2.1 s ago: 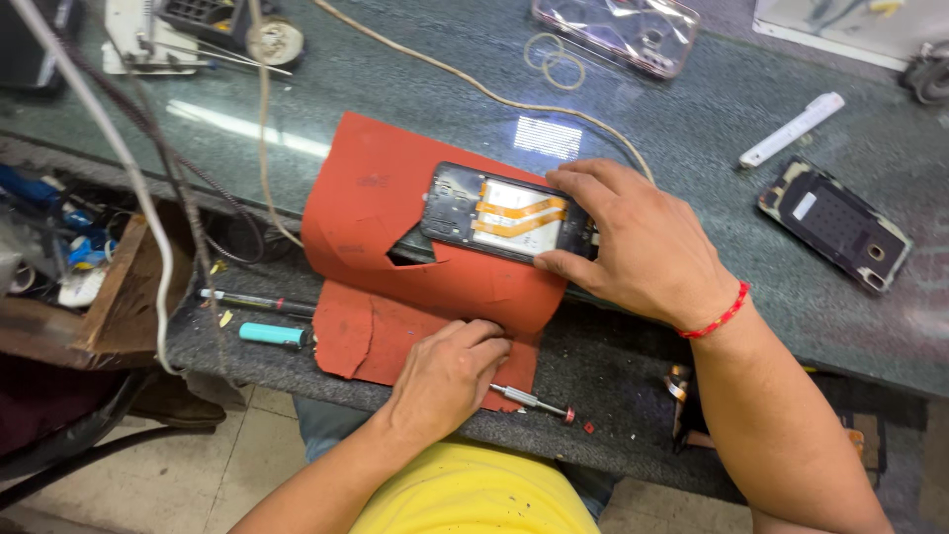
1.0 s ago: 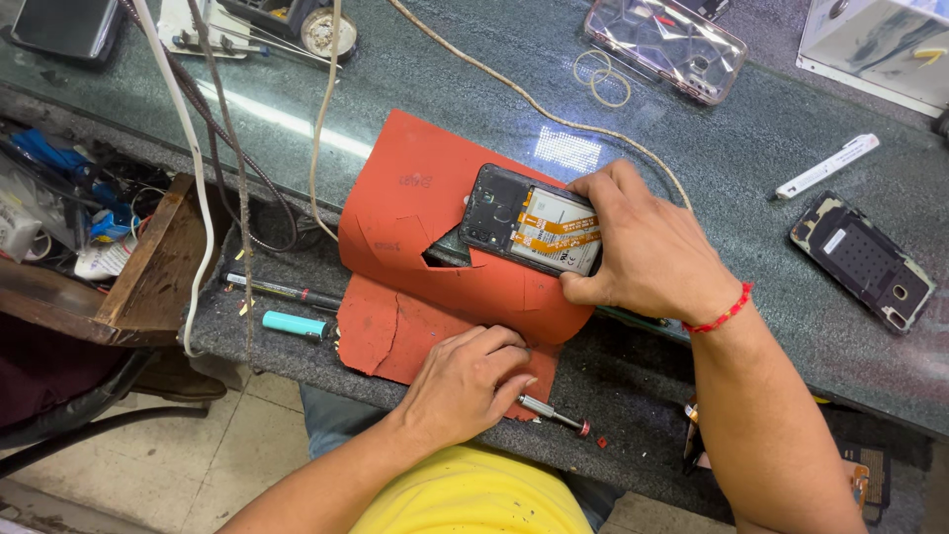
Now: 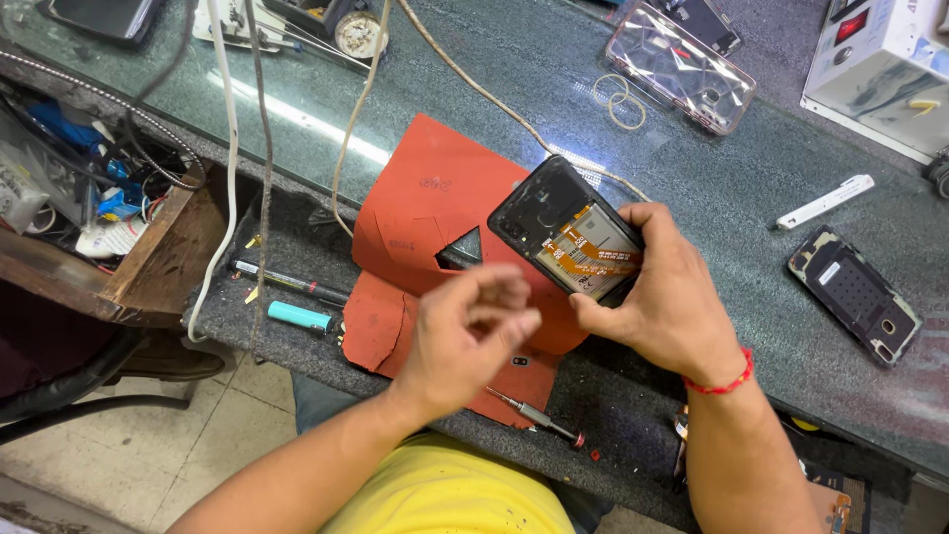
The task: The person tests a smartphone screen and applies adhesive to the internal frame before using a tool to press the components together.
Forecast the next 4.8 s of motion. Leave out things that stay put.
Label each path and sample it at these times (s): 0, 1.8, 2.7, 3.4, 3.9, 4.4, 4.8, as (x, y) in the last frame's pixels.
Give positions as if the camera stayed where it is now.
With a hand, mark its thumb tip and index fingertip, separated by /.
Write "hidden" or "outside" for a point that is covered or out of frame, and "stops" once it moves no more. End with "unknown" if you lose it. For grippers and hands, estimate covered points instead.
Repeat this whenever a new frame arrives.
opened smartphone with orange flex cables: (571, 237) (495, 172) (468, 156) (471, 137) (460, 166) (453, 187) (447, 175)
beige charging cable: (526, 128) (609, 228) (589, 185) (574, 190) (558, 155) (542, 121) (547, 133)
black phone back cover: (856, 295) hidden (878, 303) stops
white utility knife: (824, 202) (824, 202) (824, 202) (824, 202) (824, 202) (824, 202) (857, 271)
red mat with triangular hole: (452, 223) (452, 223) (452, 223) (521, 280) (542, 278) (554, 281) (554, 281)
left hand: (534, 327)/(526, 291) (464, 142)/(460, 146) (437, 157)/(452, 132) (443, 149)/(454, 131) unknown

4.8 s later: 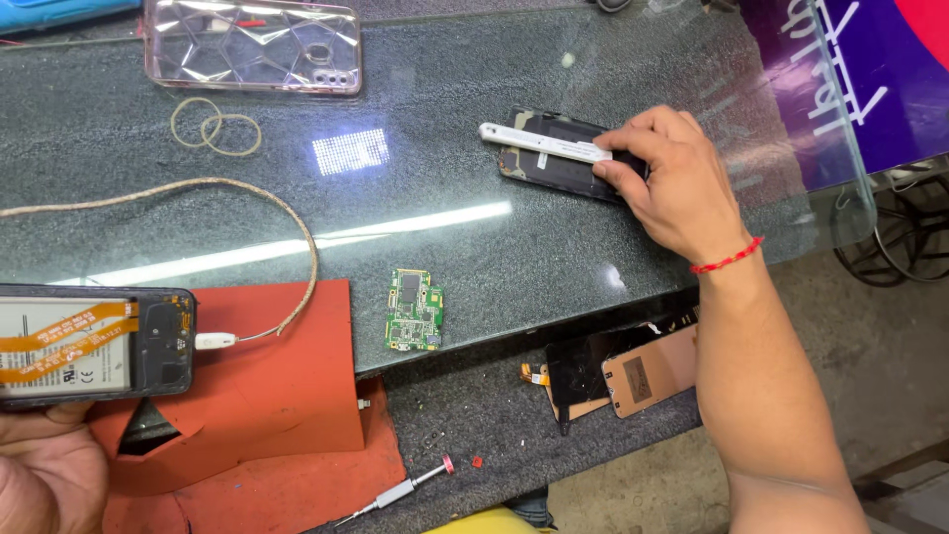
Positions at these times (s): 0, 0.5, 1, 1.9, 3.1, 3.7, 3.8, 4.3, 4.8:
opened smartphone with orange flex cables: (62, 344) (69, 350) (64, 353) (29, 367) (65, 374) (200, 422) (212, 421) (223, 432) (235, 427)
beige charging cable: (200, 181) (203, 187) (206, 186) (140, 221) (84, 267) outside outside outside (3, 378)
black phone back cover: (564, 160) (564, 160) (601, 90) (541, 157) (530, 158) stops
white utility knife: (544, 144) (469, 278) stops
clear faceted phone case: (254, 47) (254, 47) (254, 47) (254, 47) (347, 39) (327, 71) stops
small sensor with orange flex cable: hidden hidden hidden hidden (271, 103) (189, 236) (157, 343) (176, 402) (213, 370)
left hand: (2, 404)/(30, 367) outside/(19, 361) outside/(11, 358) outside (6, 397)/(25, 367) (157, 409)/(180, 373) (175, 407)/(194, 368) (194, 407)/(215, 374) (209, 405)/(227, 375)
right hand: (601, 165)/(606, 141) (550, 268)/(552, 230) (660, 117)/(654, 106) (543, 144)/(547, 111) (356, 108)/(362, 91) (213, 215)/(206, 205) (197, 308)/(173, 304) (235, 363)/(179, 380) (237, 378)/(200, 306)

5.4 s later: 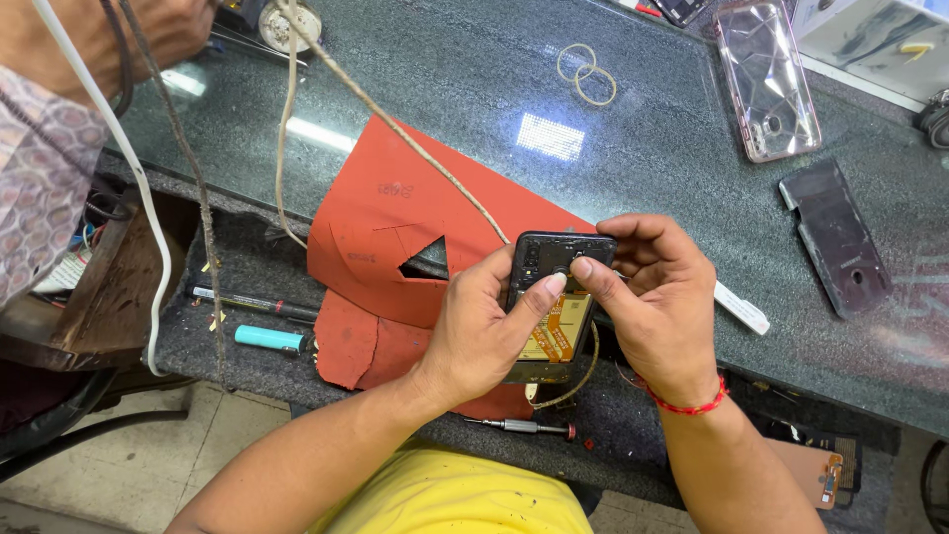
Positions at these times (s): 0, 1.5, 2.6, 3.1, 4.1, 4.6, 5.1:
opened smartphone with orange flex cables: (555, 306) (567, 323) (496, 243) (515, 224) (514, 238) (513, 225) (513, 225)
beige charging cable: (437, 166) (445, 186) (577, 127) (475, 131) (630, 145) stops
black phone back cover: (835, 237) (835, 237) (835, 237) (835, 237) (835, 237) (885, 238) (861, 223)
small sensor with orange flex cable: hidden hidden (461, 192) (477, 179) (479, 198) (471, 180) (471, 180)
left hand: (556, 286)/(563, 268) (570, 302)/(573, 284) (465, 255)/(469, 228) (488, 248)/(488, 216) (445, 358)/(435, 317) (508, 363)/(502, 348) (514, 363)/(507, 350)
right hand: (583, 268)/(602, 230) (597, 273)/(641, 230) (618, 191)/(638, 177) (509, 289)/(534, 173) (559, 296)/(588, 215) (888, 305)/outside (865, 287)/(929, 255)

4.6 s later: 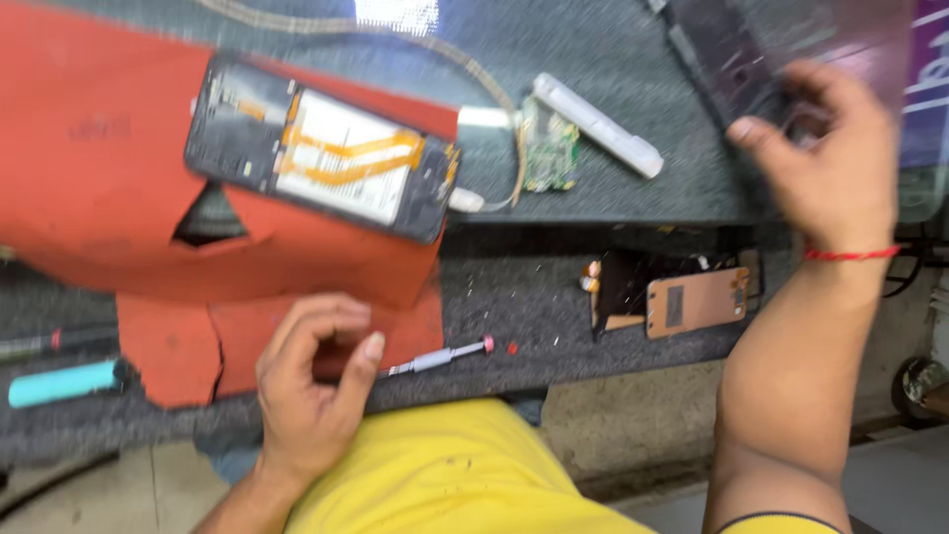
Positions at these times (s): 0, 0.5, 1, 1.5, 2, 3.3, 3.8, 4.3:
black phone back cover: (727, 62) (700, 52) (686, 134) (719, 108) (512, 293) (412, 386) (409, 375) (421, 364)
left hand: (368, 337)/(356, 324) (382, 331)/(368, 319) (380, 330)/(366, 320) (381, 328)/(368, 319) (421, 322)/(389, 249) (355, 376)/(365, 370) (344, 374)/(351, 369) (342, 374)/(349, 368)
right hand: (739, 137)/(791, 78) (716, 123)/(768, 70) (701, 221)/(736, 162) (779, 164)/(777, 161) (612, 306)/(595, 291) (381, 377)/(384, 367) (363, 373)/(366, 362) (372, 361)/(380, 348)

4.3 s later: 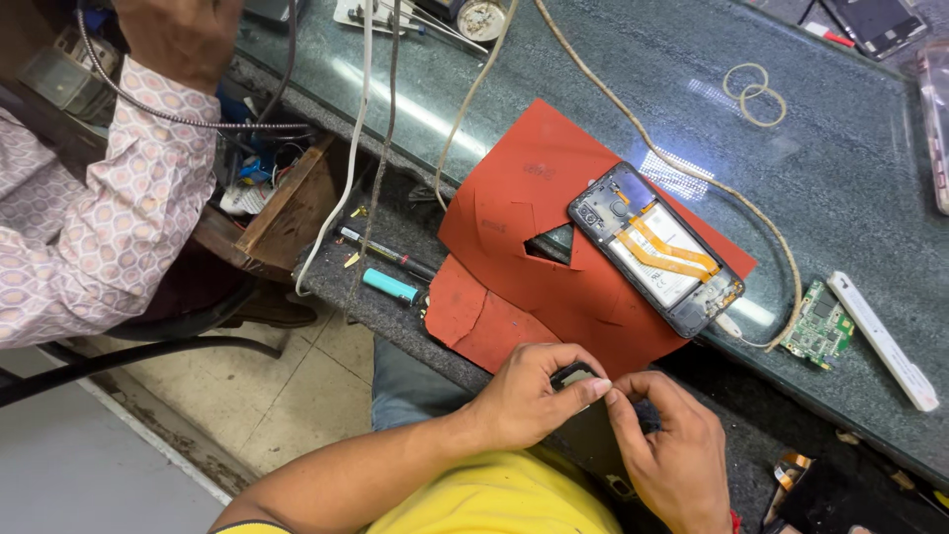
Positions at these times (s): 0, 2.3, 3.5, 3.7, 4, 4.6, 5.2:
black phone back cover: (601, 430) outside stops
blue and white glue tube: hidden hidden hidden hidden (617, 384) (644, 420) (634, 430)
left hand: (603, 386)/(599, 386) outside unknown

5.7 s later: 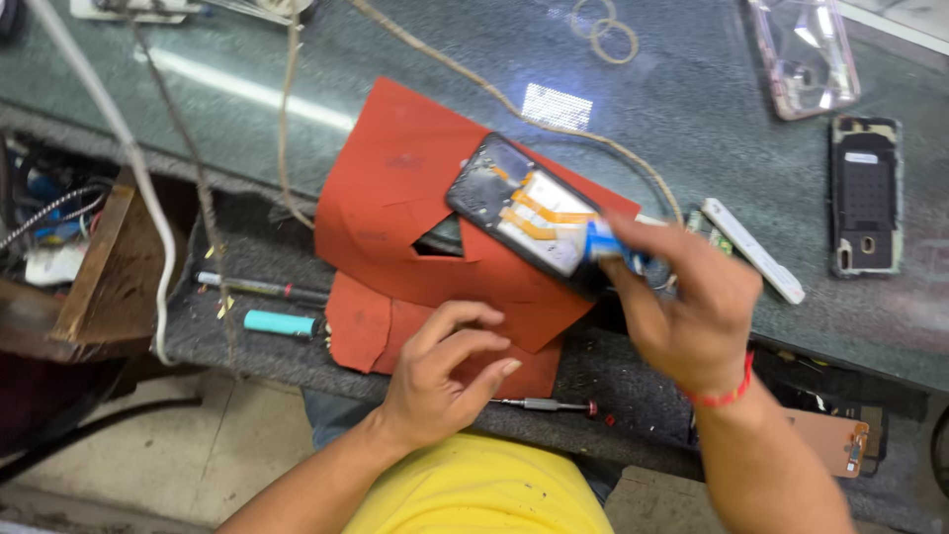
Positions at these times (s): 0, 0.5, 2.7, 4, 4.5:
blue and white glue tube: (611, 245) (514, 148) (611, 366) stops
light blue rotary tool with metal rod: hidden hidden (878, 111) (572, 414) (559, 464)
left hand: (508, 366)/(500, 345) (508, 345)/(497, 326) (779, 35)/(872, 1) (439, 396)/(433, 378) (405, 453)/(376, 451)
right hand: (616, 252)/(629, 216) (522, 153)/(498, 125) (772, 445)/(754, 403) (565, 450)/(567, 385) (564, 510)/(561, 422)

